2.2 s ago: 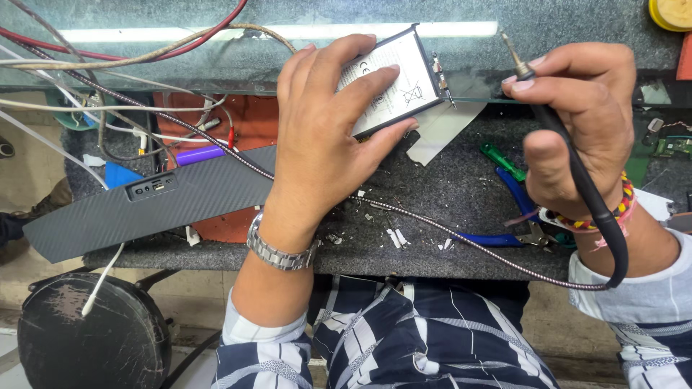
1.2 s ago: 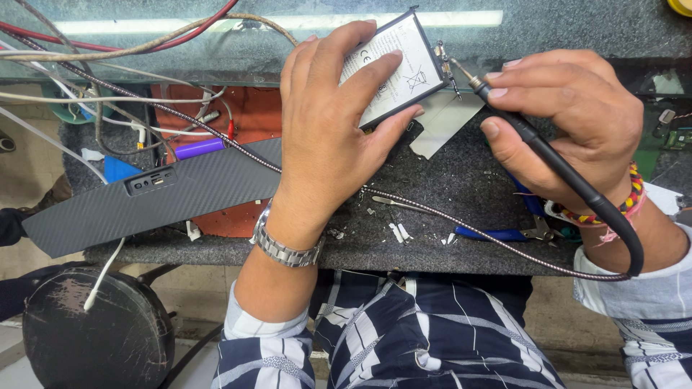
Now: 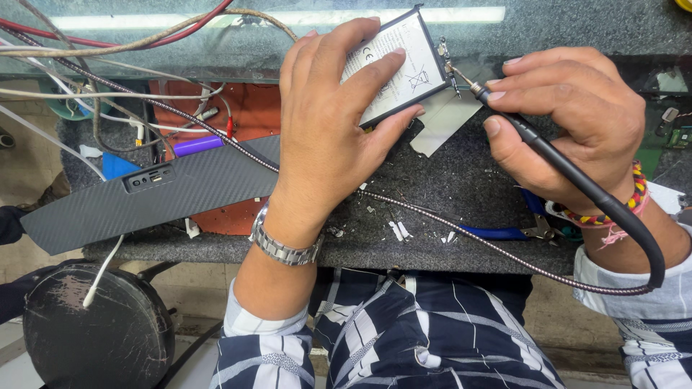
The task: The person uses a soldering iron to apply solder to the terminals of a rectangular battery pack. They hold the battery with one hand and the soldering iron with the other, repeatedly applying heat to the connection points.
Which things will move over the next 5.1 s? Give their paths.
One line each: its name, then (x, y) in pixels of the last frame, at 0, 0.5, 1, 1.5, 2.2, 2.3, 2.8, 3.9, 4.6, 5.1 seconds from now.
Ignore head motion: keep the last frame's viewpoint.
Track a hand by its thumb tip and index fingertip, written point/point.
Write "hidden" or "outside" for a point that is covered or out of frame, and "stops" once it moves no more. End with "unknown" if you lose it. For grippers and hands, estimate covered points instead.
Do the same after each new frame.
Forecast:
white rectangular battery pack: (389, 68) (388, 74) (388, 73) (387, 74) (384, 70) (384, 70) (385, 69) (375, 72) (372, 55) (371, 55)
black corded soldering iron: (543, 146) (533, 153) (521, 152) stops
left hand: (416, 112)/(398, 56) (415, 116)/(397, 62) (416, 115)/(396, 61) (411, 117)/(395, 65) (411, 111)/(395, 55) (409, 111)/(394, 56) (410, 110)/(390, 64) (429, 111)/(444, 88) (419, 113)/(439, 90) (440, 109)/(444, 94)
right hand: (488, 119)/(499, 102) (486, 127)/(495, 110) (482, 129)/(490, 111) (479, 129)/(488, 114) stops

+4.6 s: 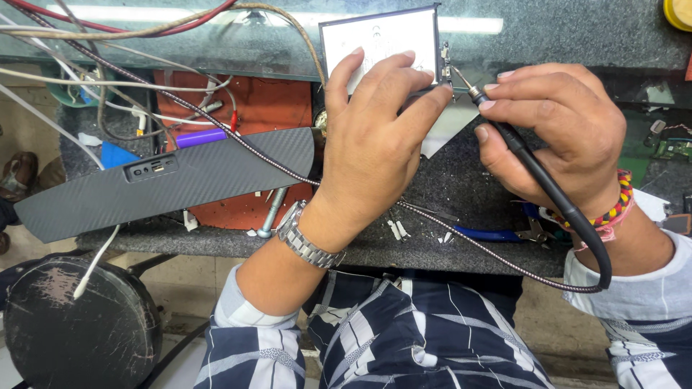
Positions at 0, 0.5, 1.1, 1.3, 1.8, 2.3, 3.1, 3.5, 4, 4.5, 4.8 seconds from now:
left hand: (424, 112)/(444, 90) (444, 108)/(449, 94) stops

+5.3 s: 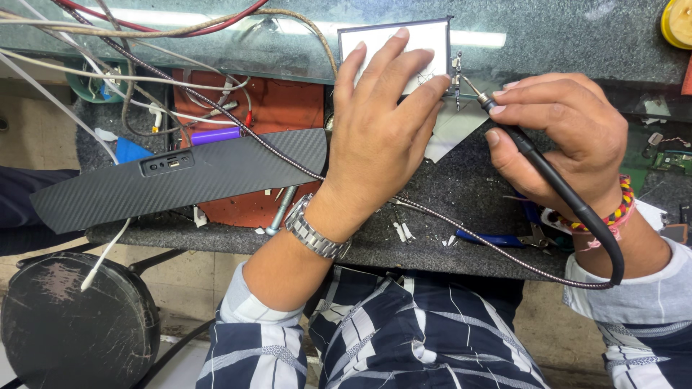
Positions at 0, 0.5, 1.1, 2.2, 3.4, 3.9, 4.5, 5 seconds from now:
left hand: (439, 106)/(444, 81) (423, 101)/(430, 64) (429, 104)/(440, 72) (429, 116)/(449, 93) (423, 110)/(449, 90) (424, 110)/(451, 90) (418, 110)/(446, 90) (420, 106)/(448, 86)
right hand: (488, 132)/(501, 116) (488, 134)/(498, 121) (488, 137)/(494, 121) (491, 136)/(497, 122) (490, 138)/(498, 123) (499, 118)/(507, 106) (490, 121)/(495, 109) (486, 121)/(493, 106)

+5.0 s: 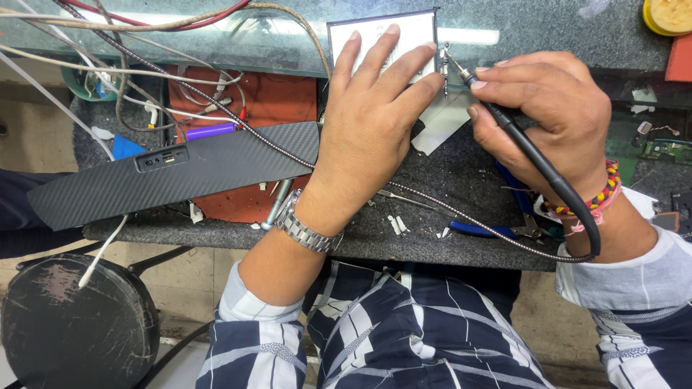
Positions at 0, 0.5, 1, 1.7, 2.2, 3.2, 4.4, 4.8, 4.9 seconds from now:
black corded soldering iron: (514, 132) (515, 126) (516, 122) (527, 123) (537, 124) outside (529, 123) (528, 120) (525, 117)
right hand: (476, 109)/(482, 94) (476, 106)/(482, 85) (479, 106)/(486, 82) (486, 103)/(492, 79) (488, 101)/(495, 74) outside (480, 100)/(487, 82) (483, 98)/(492, 78) (484, 98)/(493, 76)

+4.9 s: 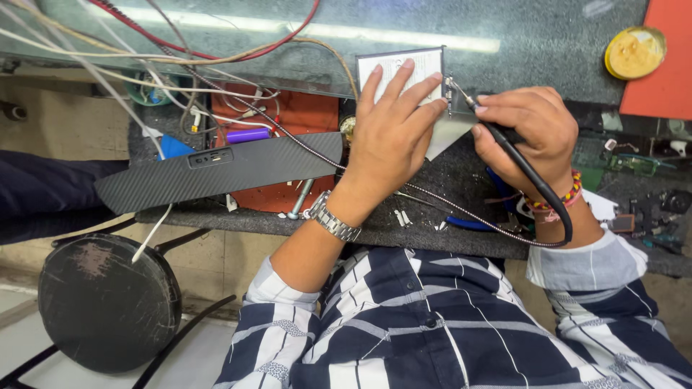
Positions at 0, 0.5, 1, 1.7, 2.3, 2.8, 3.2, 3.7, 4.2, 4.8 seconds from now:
black corded soldering iron: (505, 145) (506, 149) (505, 145) (512, 132) (530, 137) (526, 133) (520, 131) (513, 129) (509, 131) (514, 127)
left hand: (430, 121)/(443, 102) (428, 124)/(447, 101) (381, 170)/(385, 156) (352, 198)/(353, 187) (351, 200)/(353, 192) (375, 206)/(377, 196) (380, 204)/(384, 192) (380, 202)/(383, 189) unknown
right hand: (476, 128)/(483, 113) (476, 129)/(482, 116) (477, 127)/(484, 113) (489, 109)/(503, 98) (502, 112)/(518, 97) (500, 110)/(514, 97) (493, 109)/(509, 103) (490, 114)/(505, 104) (484, 111)/(500, 104) (494, 114)/(506, 102)

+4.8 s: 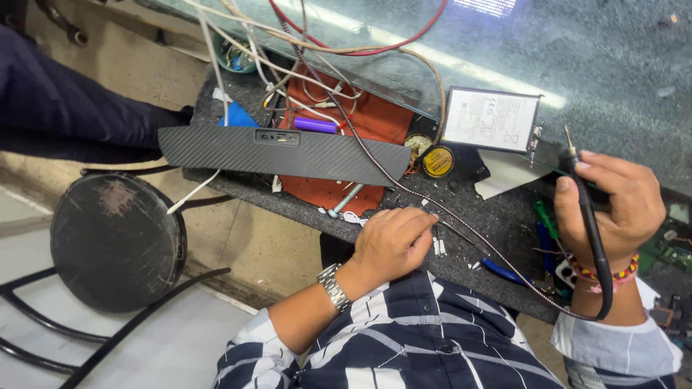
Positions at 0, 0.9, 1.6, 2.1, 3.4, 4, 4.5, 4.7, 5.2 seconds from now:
black corded soldering iron: (585, 200) (602, 225) (617, 212) (597, 210) (588, 219) stops
left hand: (427, 230)/(433, 219) (485, 221)/(500, 208) (515, 177)/(542, 150) (514, 180)/(537, 155) (509, 176)/(524, 159) (509, 175)/(524, 159) (514, 177)/(527, 157) stops
right hand: (567, 181)/(583, 172) (581, 194)/(596, 187) (593, 189)/(622, 188) (565, 182)/(591, 186) (558, 188)/(578, 193) (556, 190)/(576, 198) stops

